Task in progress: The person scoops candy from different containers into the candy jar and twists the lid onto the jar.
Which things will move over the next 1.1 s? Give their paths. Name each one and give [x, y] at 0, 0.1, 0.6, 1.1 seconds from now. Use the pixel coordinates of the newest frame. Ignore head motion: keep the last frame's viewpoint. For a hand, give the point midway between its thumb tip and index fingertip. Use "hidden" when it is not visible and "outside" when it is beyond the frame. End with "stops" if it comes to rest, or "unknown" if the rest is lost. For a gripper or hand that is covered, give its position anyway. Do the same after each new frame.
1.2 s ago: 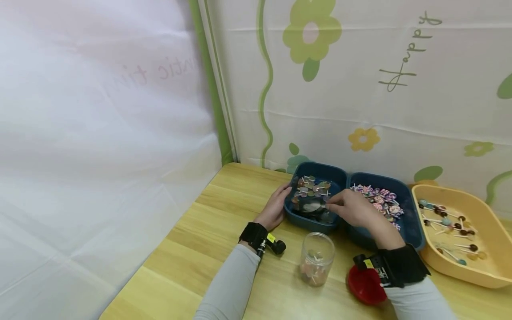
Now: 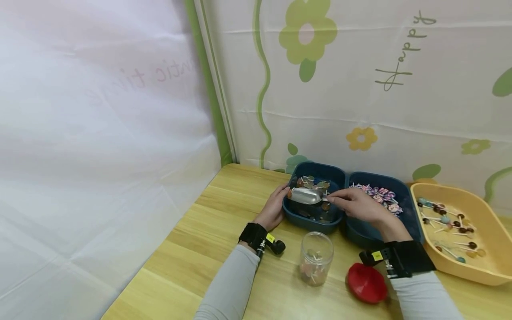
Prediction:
metal scoop: [310, 196] [310, 196] [312, 195] [318, 185]
orange lollipop: [290, 194] [290, 194] [293, 192] [311, 188]
right hand: [329, 201] [329, 201] [331, 200] [341, 192]

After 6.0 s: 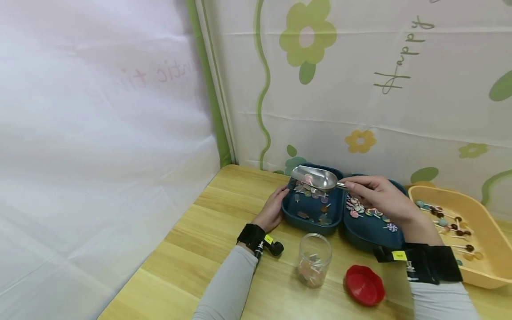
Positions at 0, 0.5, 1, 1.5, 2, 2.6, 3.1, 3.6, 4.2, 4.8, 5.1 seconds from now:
metal scoop: [318, 179] [333, 183] [362, 218] [360, 241] [354, 225] [326, 198] [308, 200] [309, 210] [306, 201] [315, 184] [326, 171]
pink lollipop: [307, 180] [341, 191] [371, 225] [327, 250] hidden hidden hidden hidden hidden hidden hidden
yellow lollipop: hidden hidden hidden hidden hidden hidden hidden [291, 208] [291, 202] [313, 187] [325, 174]
right hand: [347, 186] [371, 190] [404, 215] [396, 234] [388, 218] [343, 199] [325, 201] [326, 209] [329, 203] [340, 192] [357, 181]

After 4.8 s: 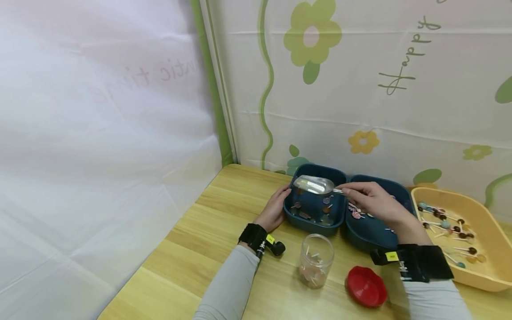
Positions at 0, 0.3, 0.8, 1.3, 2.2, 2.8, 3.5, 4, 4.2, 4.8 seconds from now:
metal scoop: [318, 185] [329, 172] [347, 188] [364, 235] [350, 205] [311, 206] [309, 201] [309, 198] [310, 196] [317, 187]
yellow lollipop: [315, 188] [328, 174] [351, 193] [351, 238] hidden hidden hidden hidden hidden hidden
pink lollipop: hidden hidden hidden hidden hidden [295, 203] [292, 200] [291, 195] [292, 194] [303, 187]
right hand: [343, 192] [360, 182] [388, 192] [406, 226] [378, 203] [329, 204] [331, 203] [333, 203] [333, 202] [341, 195]

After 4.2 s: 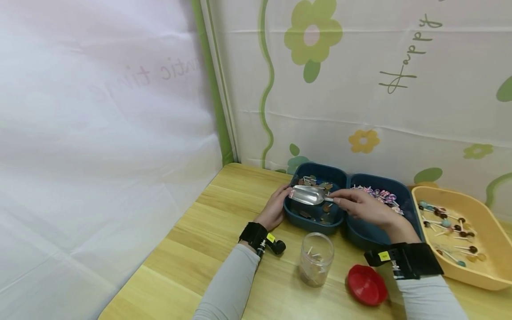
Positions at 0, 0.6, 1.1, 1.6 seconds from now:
metal scoop: [310, 196] [317, 186] [345, 174] [368, 207]
pink lollipop: [292, 193] [303, 186] [354, 182] [378, 214]
right hand: [333, 201] [342, 194] [380, 189] [411, 209]

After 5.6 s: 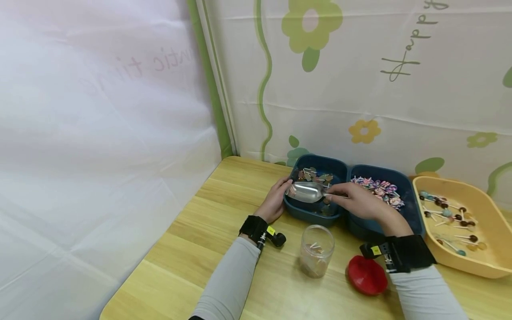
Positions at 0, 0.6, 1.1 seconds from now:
metal scoop: [309, 192] [309, 189] [315, 183]
peach lollipop: [290, 188] [291, 187] [300, 182]

